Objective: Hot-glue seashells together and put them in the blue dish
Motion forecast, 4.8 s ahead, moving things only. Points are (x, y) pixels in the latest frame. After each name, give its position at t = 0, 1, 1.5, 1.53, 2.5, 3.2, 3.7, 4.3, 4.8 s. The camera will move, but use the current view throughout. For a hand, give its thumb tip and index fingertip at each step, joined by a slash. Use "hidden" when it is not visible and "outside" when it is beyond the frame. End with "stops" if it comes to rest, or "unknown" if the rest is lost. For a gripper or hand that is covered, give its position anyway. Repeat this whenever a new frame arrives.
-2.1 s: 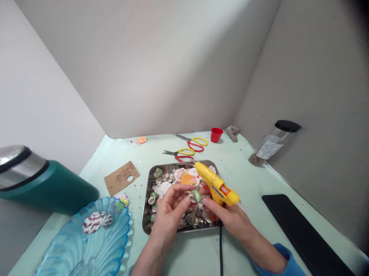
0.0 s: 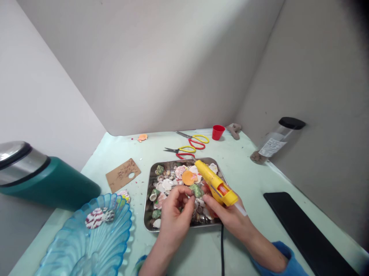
yellow hot glue gun: (216, 184) (215, 180) (216, 180) (217, 180) (215, 180) (215, 180) (219, 178) (218, 180) (224, 180)
left hand: (193, 196)/(192, 196) (198, 196)/(193, 193) (198, 197)/(194, 187) (197, 196)/(193, 187) (199, 197)/(193, 188) (196, 197)/(196, 196) (196, 195)/(196, 201) (196, 194)/(194, 194) (200, 198)/(195, 191)
right hand: (204, 195)/(203, 187) (204, 195)/(203, 184) (206, 193)/(204, 183) (206, 193)/(204, 183) (205, 194)/(202, 186) (206, 191)/(200, 185) (205, 191)/(204, 184) (203, 194)/(201, 187) (210, 192)/(209, 180)

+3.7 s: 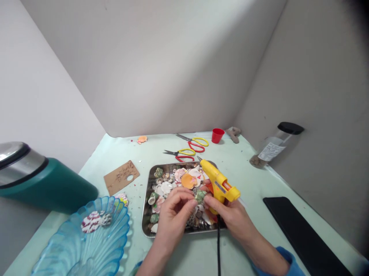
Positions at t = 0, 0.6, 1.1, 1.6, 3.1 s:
left hand: (196, 199)/(196, 205) (196, 198)/(194, 198) (200, 203)/(195, 195) (198, 204)/(196, 191) (193, 198)/(195, 201)

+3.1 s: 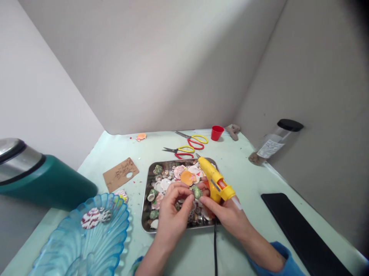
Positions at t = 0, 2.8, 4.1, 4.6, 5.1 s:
left hand: (192, 194)/(194, 197) (195, 197)/(191, 190) (193, 194)/(191, 192) (193, 190)/(192, 196) (196, 194)/(196, 198)
right hand: (200, 195)/(201, 184) (202, 188)/(202, 184) (202, 192)/(201, 183) (201, 192)/(201, 186) (204, 189)/(200, 186)

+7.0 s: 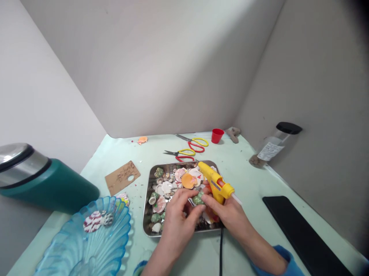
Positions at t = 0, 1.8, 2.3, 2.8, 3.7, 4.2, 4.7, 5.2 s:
green spiral seashell piece: (198, 199) (74, 236) (86, 236) (89, 235) (95, 232) stops
left hand: (201, 205)/(201, 195) (79, 237)/(84, 225) (87, 242)/(96, 231) (111, 225)/(110, 223) (164, 196)/(162, 194) (173, 189)/(174, 188) (181, 189)/(182, 193) (197, 195)/(196, 198)

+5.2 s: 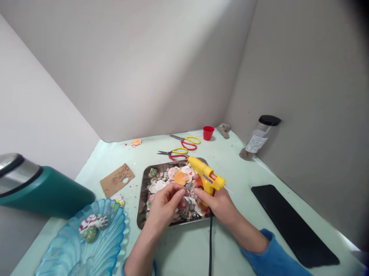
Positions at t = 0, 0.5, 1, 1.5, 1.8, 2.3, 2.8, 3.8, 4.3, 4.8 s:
yellow hot glue gun: (206, 176) (208, 174) (209, 176) (207, 178) (211, 185) (201, 192) stops
small white seashell: hidden hidden (191, 196) (190, 194) (171, 186) (167, 183) (165, 184) (166, 184) stops
left hand: (186, 190)/(186, 193) (178, 201)/(182, 195) (191, 199)/(192, 200) (189, 195)/(191, 197) (172, 186)/(171, 189) (167, 185)/(166, 188) (165, 186)/(165, 191) (166, 186)/(165, 190) (167, 185)/(166, 189) (168, 185)/(167, 187)
right hand: (193, 188)/(194, 181) (194, 189)/(194, 179) (193, 189)/(194, 181) (191, 190)/(192, 184) (195, 193)/(194, 189) (192, 199)/(193, 202) unknown

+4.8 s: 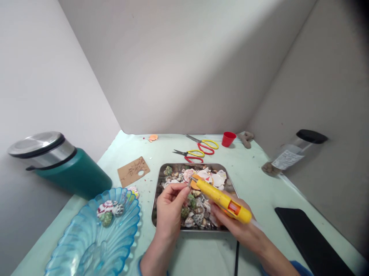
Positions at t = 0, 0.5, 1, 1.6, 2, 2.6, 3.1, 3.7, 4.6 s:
left hand: (189, 188)/(187, 189) (184, 193)/(187, 188) (185, 193)/(189, 190) (187, 187)/(185, 190) stops

